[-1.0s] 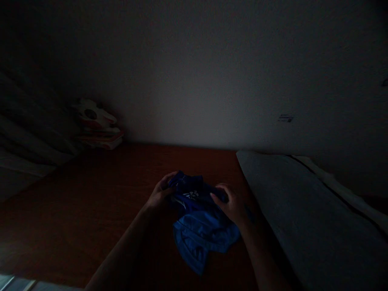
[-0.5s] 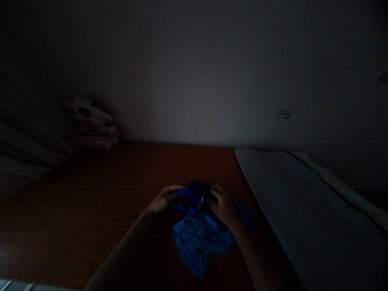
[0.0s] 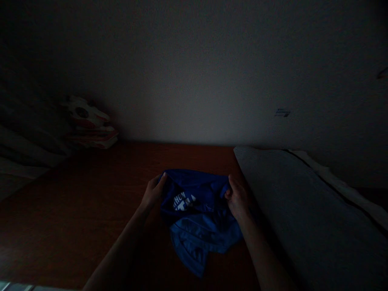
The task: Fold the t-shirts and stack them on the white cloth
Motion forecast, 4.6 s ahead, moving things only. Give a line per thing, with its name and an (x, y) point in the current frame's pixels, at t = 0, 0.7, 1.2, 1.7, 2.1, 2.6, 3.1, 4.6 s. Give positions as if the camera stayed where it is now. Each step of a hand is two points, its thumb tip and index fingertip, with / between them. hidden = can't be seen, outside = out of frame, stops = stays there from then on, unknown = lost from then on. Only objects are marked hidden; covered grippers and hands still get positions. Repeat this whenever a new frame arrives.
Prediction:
blue marathon t-shirt: (199, 213) (203, 219) (201, 205) (209, 209) (205, 204) (206, 204) (205, 203) (201, 201)
left hand: (169, 174)/(168, 183) (176, 203)/(177, 191) (159, 174)/(158, 177) (145, 166)/(156, 168) (182, 189)/(176, 183) (187, 190)/(183, 183) unknown
right hand: (231, 175)/(227, 187) (212, 193)/(211, 185) (230, 183)/(228, 178) (239, 179)/(232, 181) (221, 185)/(225, 180) (218, 189)/(219, 186) (228, 183)/(228, 181) (223, 182)/(225, 178)

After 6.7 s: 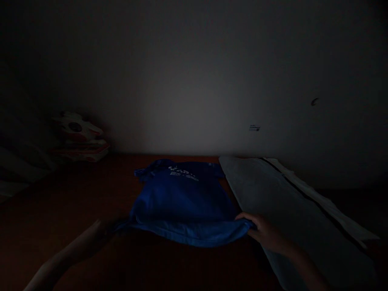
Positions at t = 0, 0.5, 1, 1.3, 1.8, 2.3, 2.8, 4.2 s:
blue marathon t-shirt: (183, 204) (181, 230) (182, 222) (181, 226) (177, 224) (178, 221) (181, 223) (178, 224)
right hand: (242, 227)/(233, 223) (249, 246)/(243, 238) (231, 219)/(232, 217) (229, 201)/(230, 204) (220, 182)/(221, 181) (235, 176)/(234, 174) (216, 178)/(217, 175) (212, 199)/(215, 192)

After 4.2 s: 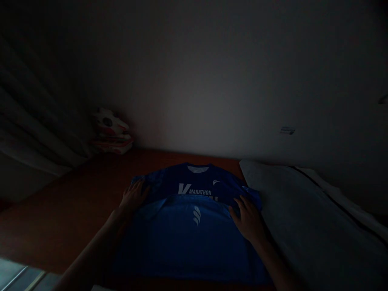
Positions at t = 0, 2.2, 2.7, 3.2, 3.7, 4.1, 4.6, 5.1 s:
right hand: (231, 207)/(235, 199) (232, 203)/(234, 198) (251, 191)/(255, 189) (252, 186)/(256, 180) (229, 191)/(233, 177) (235, 205)/(236, 200) (227, 201)/(229, 196) (238, 222)/(237, 227)

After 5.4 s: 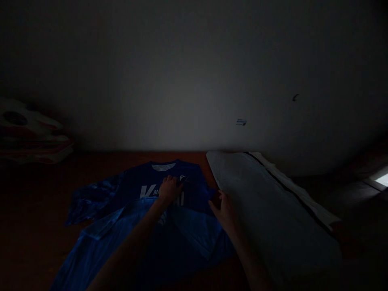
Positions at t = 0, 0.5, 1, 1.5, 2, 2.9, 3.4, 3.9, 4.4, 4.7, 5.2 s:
blue marathon t-shirt: (156, 225) (156, 225) (156, 226) (156, 226) (158, 224) (158, 233) (158, 231) (154, 228) (152, 227) stops
left hand: (182, 184)/(179, 183) (184, 184)/(182, 185) (177, 180)/(177, 179) (173, 183)/(175, 179) (194, 181)/(197, 175) unknown
right hand: (211, 199)/(216, 191) (209, 201)/(215, 191) (214, 199)/(216, 187) (215, 201)/(205, 195) (202, 209)/(199, 199) (191, 216)/(187, 213) (162, 212)/(158, 210) (152, 210)/(150, 210) (131, 189)/(134, 187) (140, 180)/(141, 177) (143, 184)/(146, 181)

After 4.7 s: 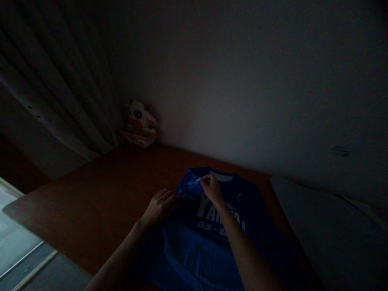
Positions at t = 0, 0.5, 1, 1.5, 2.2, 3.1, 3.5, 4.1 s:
blue marathon t-shirt: (211, 234) (209, 231) (208, 232) (209, 232) (211, 230) (217, 236) (219, 235) (220, 240)
left hand: (178, 201)/(181, 198) (187, 215)/(187, 208) (187, 213)/(193, 207) (182, 203)/(186, 194) (182, 209)/(191, 198) (205, 195)/(206, 186) (210, 191)/(211, 186) (160, 237)/(171, 223)
right hand: (202, 181)/(202, 178) (203, 186)/(204, 184) (193, 180)/(195, 176) (201, 193)/(206, 192) (190, 178)/(194, 171) (258, 215)/(250, 209) (256, 219)/(256, 208) outside/(290, 285)

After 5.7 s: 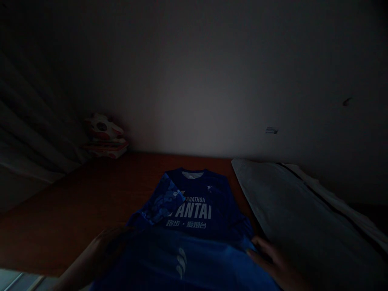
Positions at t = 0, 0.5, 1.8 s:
blue marathon t-shirt: (187, 234) (191, 211) (192, 226)
left hand: (124, 242)/(132, 230) (142, 171)/(145, 167) (158, 176)/(157, 178)

